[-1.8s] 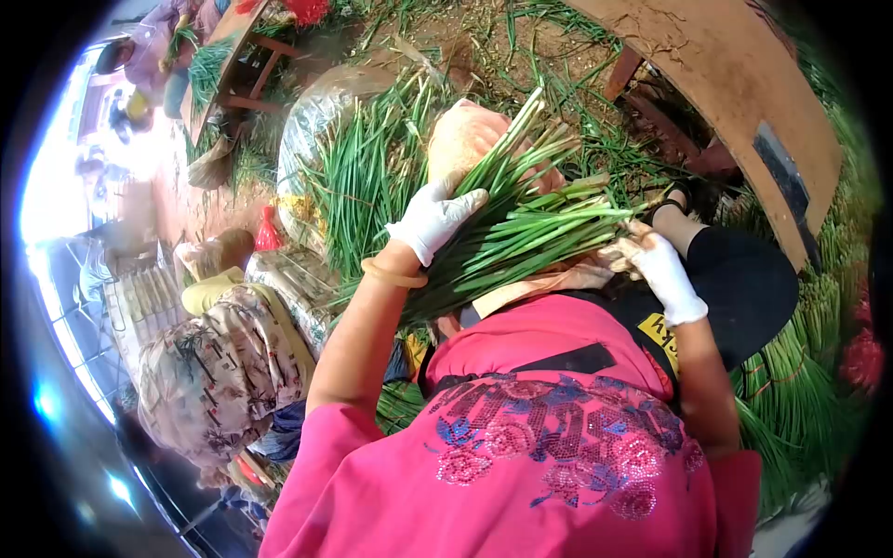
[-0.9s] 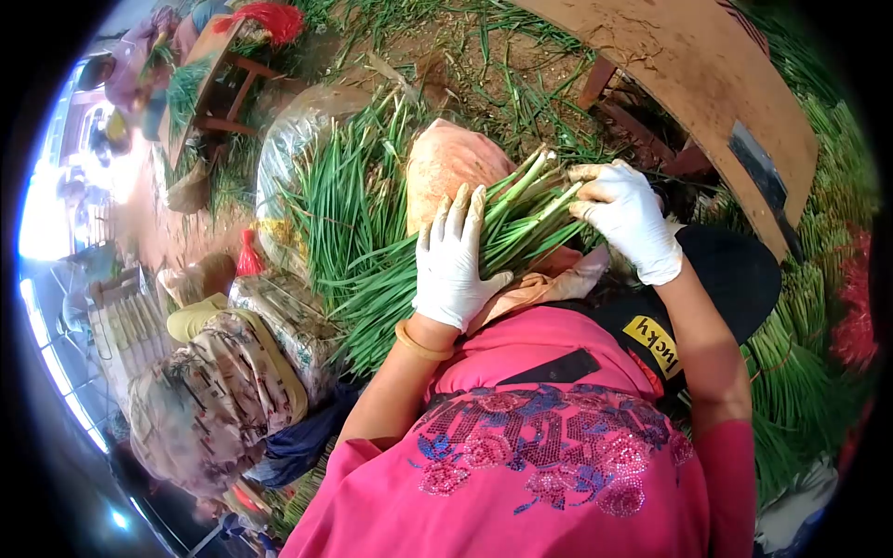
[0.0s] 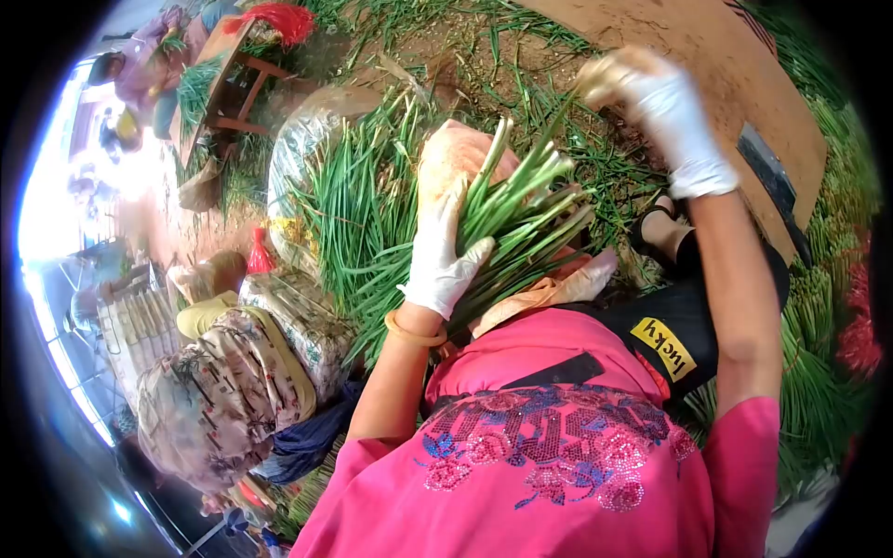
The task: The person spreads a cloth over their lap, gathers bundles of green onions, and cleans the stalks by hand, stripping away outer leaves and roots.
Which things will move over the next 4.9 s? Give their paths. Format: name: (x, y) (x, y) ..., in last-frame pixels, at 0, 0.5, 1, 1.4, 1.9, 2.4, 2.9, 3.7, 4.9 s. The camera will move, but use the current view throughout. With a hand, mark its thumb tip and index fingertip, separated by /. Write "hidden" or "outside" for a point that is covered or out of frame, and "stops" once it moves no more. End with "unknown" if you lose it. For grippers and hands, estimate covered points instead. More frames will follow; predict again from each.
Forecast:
large bundle of green onions: (495, 234) (489, 244) (472, 249) (464, 249) (457, 240) (442, 249) (466, 242) (466, 236) (431, 230)
left hand: (490, 242)/(461, 183) (440, 200)/(430, 177) (452, 206)/(428, 166) (462, 247)/(435, 185) (461, 259)/(434, 191) (437, 233)/(408, 183) (461, 209)/(447, 158) (477, 227)/(447, 158) (417, 197)/(400, 141)
right hand: (600, 76)/(592, 79) (558, 182)/(582, 163) (664, 62)/(641, 71) (496, 170)/(499, 175) (475, 256)/(487, 247) (604, 142)/(586, 127) outside (617, 152)/(615, 143) (443, 119)/(444, 121)

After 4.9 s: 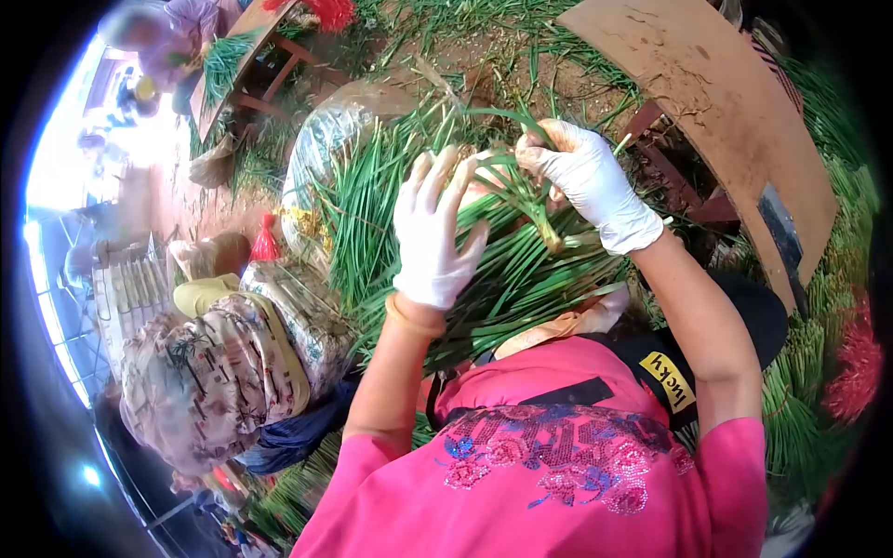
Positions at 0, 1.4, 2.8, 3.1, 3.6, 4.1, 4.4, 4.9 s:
bunch of thick green onions: hidden (463, 101) (418, 173) (495, 206) (487, 207) (501, 234) stops
left hand: (474, 220)/(472, 163) (499, 77)/(502, 58) (450, 176)/(460, 158) (539, 224)/(531, 202) (530, 204)/(529, 186) (541, 254)/(534, 223) (546, 246)/(542, 223) (552, 254)/(557, 194)
right hand: (522, 151)/(519, 152) outside (623, 132)/(630, 166) (745, 46)/(717, 48) (605, 251)/(598, 229) (630, 248)/(647, 256) (587, 225)/(581, 223) (583, 214)/(578, 201)

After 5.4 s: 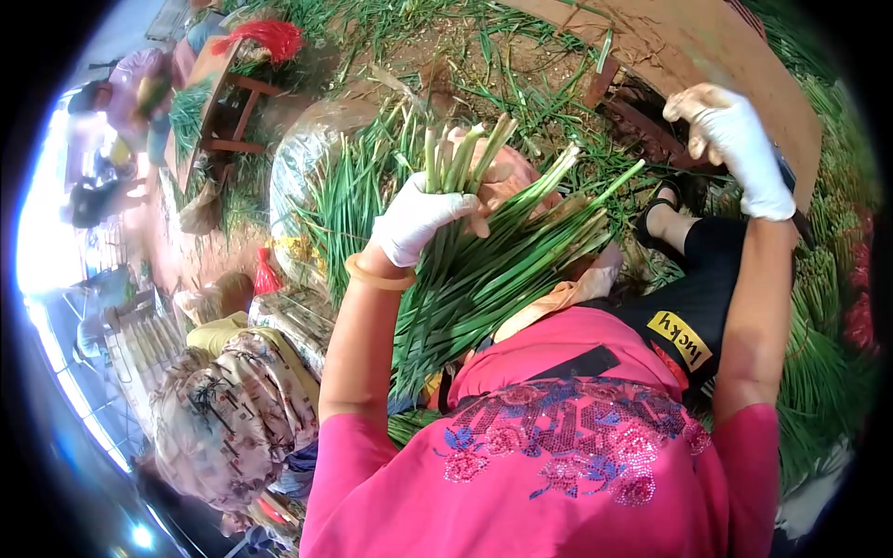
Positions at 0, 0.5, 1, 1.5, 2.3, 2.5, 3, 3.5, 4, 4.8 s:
large bundle of green onions: (502, 272) (502, 272) (502, 272) (502, 272) (502, 272) (502, 272) (502, 272) (515, 279) (505, 238) (463, 243)
bunch of thick green onions: (444, 216) (481, 208) (468, 188) (515, 183) (756, 117) (777, 114) (773, 131) stops
thin single green onion: hidden hidden hidden hidden (586, 124) (586, 124) (569, 106) (763, 28) (731, 69) (731, 69)
left hand: (479, 197)/(490, 169) (533, 202)/(539, 170) (501, 155)/(514, 124) (558, 174)/(563, 134) (562, 294)/(563, 213) (557, 292)/(564, 217) (560, 296)/(557, 218) (515, 313)/(501, 234) (497, 274)/(468, 227) (464, 262)/(467, 240)
right hand: (679, 100)/(677, 113) (621, 170)/(608, 181) unknown

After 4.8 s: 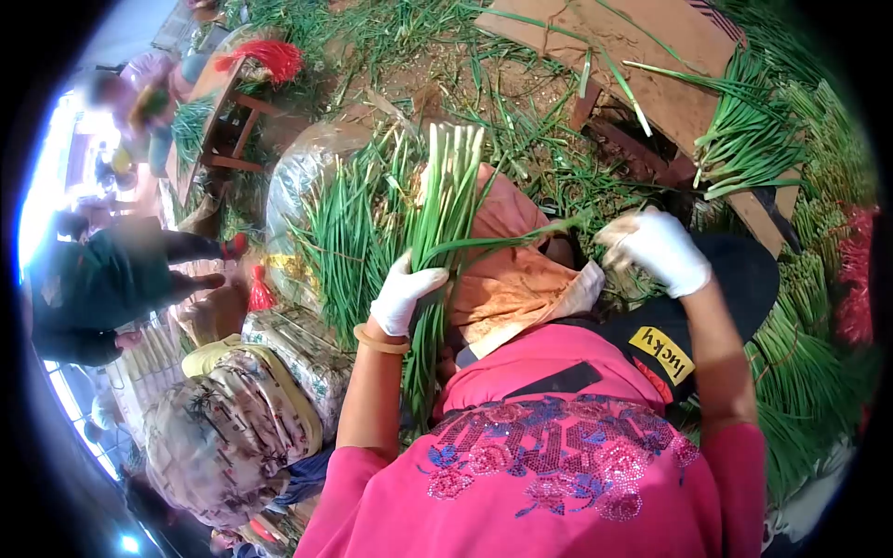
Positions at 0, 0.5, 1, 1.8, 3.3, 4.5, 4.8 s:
large bundle of green onions: (438, 251) (450, 269) (457, 271) (445, 272) (443, 261) (435, 252) (443, 248)
left hand: (443, 272)/(447, 253) (449, 301)/(468, 279) (464, 311)/(473, 281) (440, 311)/(458, 284) (427, 297)/(455, 272) (439, 238)/(451, 228) (471, 229)/(469, 188)
right hand: (609, 239)/(606, 242) (594, 190)/(584, 172) (531, 210)/(524, 215) (563, 162)/(534, 176) (516, 167)/(495, 168) (518, 147)/(509, 148) (477, 180)/(478, 174)

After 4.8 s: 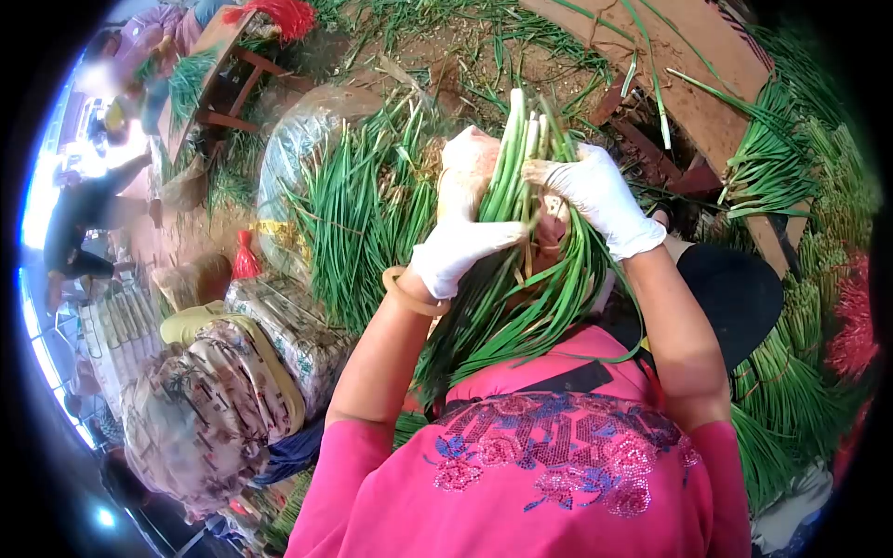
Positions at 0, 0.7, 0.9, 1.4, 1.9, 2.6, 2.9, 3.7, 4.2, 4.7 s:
large bundle of green onions: (488, 237) (481, 235) (477, 239) (459, 229) (522, 215) (554, 225) (543, 227) (502, 211) (447, 228) (458, 227)
small bunch of green onions: (579, 258) (582, 255) (586, 252) (712, 137) (654, 196) (627, 213) (626, 221) (605, 224) (661, 220) (627, 281)
left hand: (518, 220)/(516, 174) (514, 200)/(512, 151) (511, 193)/(512, 160) (474, 178)/(482, 155) (565, 176)/(567, 164) (605, 201)/(591, 148) (592, 197)/(590, 152) (516, 153)/(522, 136) (405, 147)/(408, 127) (416, 144)/(422, 122)
right hand: (528, 167)/(525, 160) (566, 163)/(563, 170) (586, 157)/(583, 167) (754, 77)/(741, 72) (674, 96)/(653, 106) (617, 130)/(612, 127) (601, 149)/(597, 144) (579, 205)/(572, 171) (648, 173)/(654, 189) (573, 270)/(598, 273)

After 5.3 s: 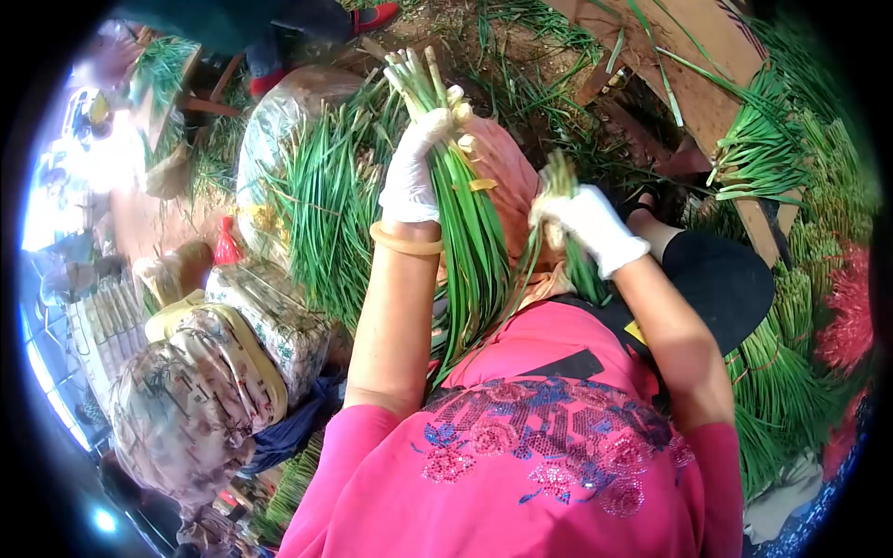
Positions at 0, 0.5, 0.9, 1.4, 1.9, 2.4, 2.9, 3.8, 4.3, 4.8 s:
large bundle of green onions: (460, 198) (487, 194) (490, 222) (527, 220) (518, 204) (508, 212) (510, 207) (488, 203) (518, 197) (509, 205)
small bunch of green onions: (575, 237) (694, 167) (757, 127) (747, 125) stops
left hand: (438, 112)/(450, 94) (453, 104)/(499, 95) (502, 177)/(486, 146) (538, 263)/(514, 168) (529, 236)/(517, 173) (524, 238)/(528, 199) (526, 230)/(528, 191) (504, 219)/(510, 197) (526, 206)/(544, 199) (526, 222)/(529, 195)

